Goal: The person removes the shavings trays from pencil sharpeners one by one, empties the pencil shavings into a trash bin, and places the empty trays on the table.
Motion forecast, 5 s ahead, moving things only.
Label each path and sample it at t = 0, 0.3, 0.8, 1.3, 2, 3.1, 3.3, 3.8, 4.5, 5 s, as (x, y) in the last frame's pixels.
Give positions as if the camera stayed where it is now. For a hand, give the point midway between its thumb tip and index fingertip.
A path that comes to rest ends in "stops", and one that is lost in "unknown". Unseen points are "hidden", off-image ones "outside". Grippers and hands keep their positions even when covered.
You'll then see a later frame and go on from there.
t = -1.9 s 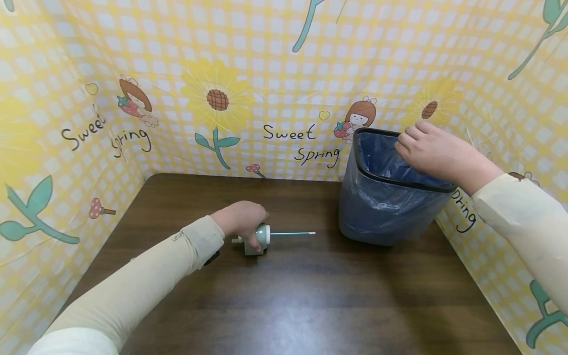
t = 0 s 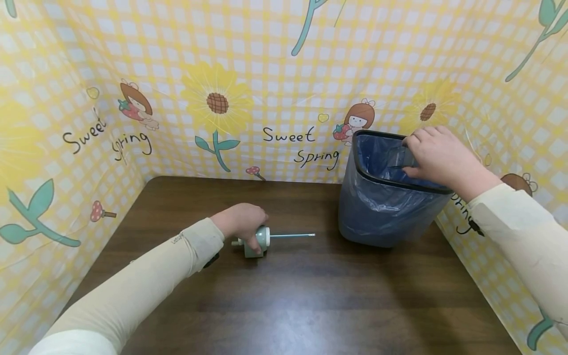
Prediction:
translucent gray shavings tray: (409, 158) (406, 159) (405, 159) (405, 160) (405, 159) (401, 155) (401, 154) (401, 150) (402, 150) (397, 148)

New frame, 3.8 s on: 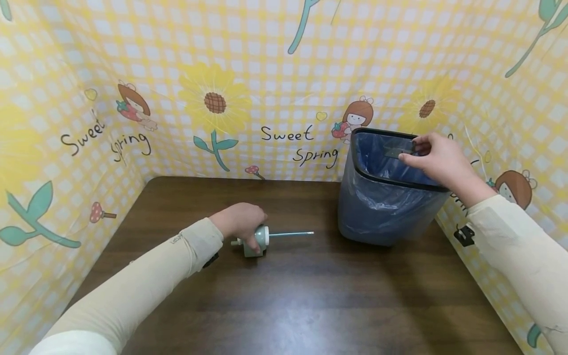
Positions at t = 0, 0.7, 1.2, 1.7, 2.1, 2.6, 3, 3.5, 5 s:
translucent gray shavings tray: (399, 148) (401, 148) (395, 146) (389, 147) (384, 147) (383, 147) (381, 147) (375, 146) (365, 146)
right hand: (395, 150) (396, 149) (391, 148) (385, 149) (380, 149) (379, 149) (378, 150) (373, 149) (362, 149)

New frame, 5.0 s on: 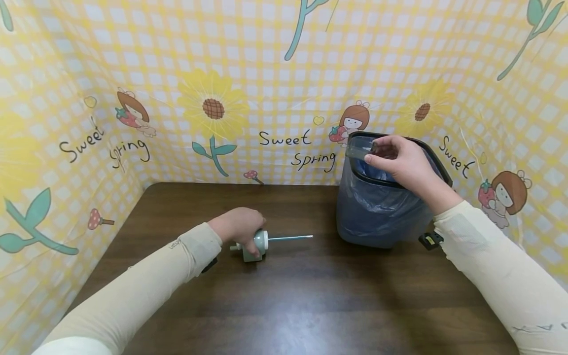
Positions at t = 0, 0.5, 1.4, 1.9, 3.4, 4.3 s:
translucent gray shavings tray: (361, 149) (358, 149) (355, 150) (350, 151) (327, 163) (320, 171)
right hand: (358, 151) (356, 151) (353, 153) (350, 153) (327, 164) (322, 171)

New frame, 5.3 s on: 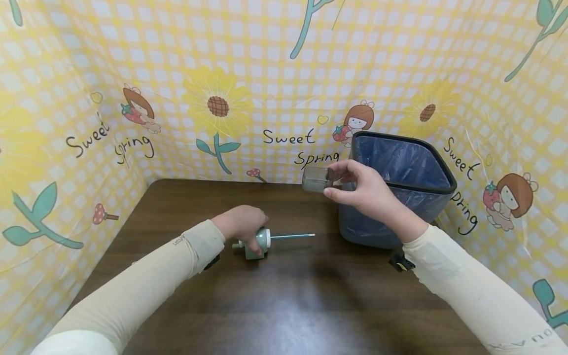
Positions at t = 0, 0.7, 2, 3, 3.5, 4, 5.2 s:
translucent gray shavings tray: (317, 179) (316, 184) (311, 196) (307, 204) (305, 207) (304, 212) (302, 218)
right hand: (317, 181) (316, 185) (309, 197) (305, 204) (305, 206) (302, 211) (301, 217)

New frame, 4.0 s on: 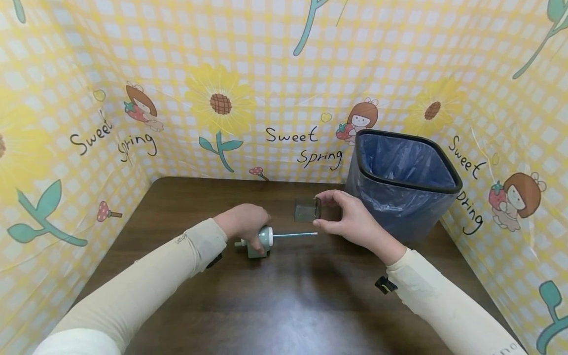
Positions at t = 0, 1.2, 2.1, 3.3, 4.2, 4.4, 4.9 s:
translucent gray shavings tray: (307, 211) (305, 217) (303, 222) (300, 229) (297, 234) (298, 235) (297, 238)
right hand: (305, 210) (304, 216) (301, 222) (299, 229) (295, 234) stops

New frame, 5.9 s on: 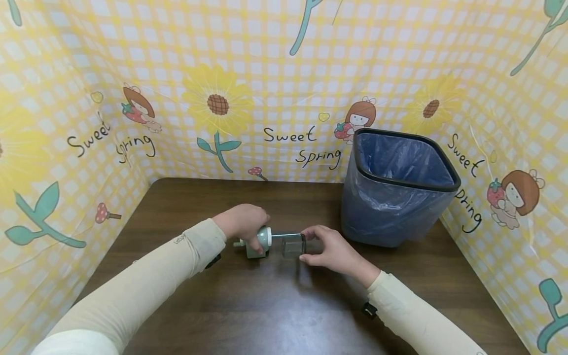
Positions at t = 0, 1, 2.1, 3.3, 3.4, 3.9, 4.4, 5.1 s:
translucent gray shavings tray: (294, 247) (291, 257) (289, 263) stops
right hand: (292, 245) (289, 254) (287, 260) stops

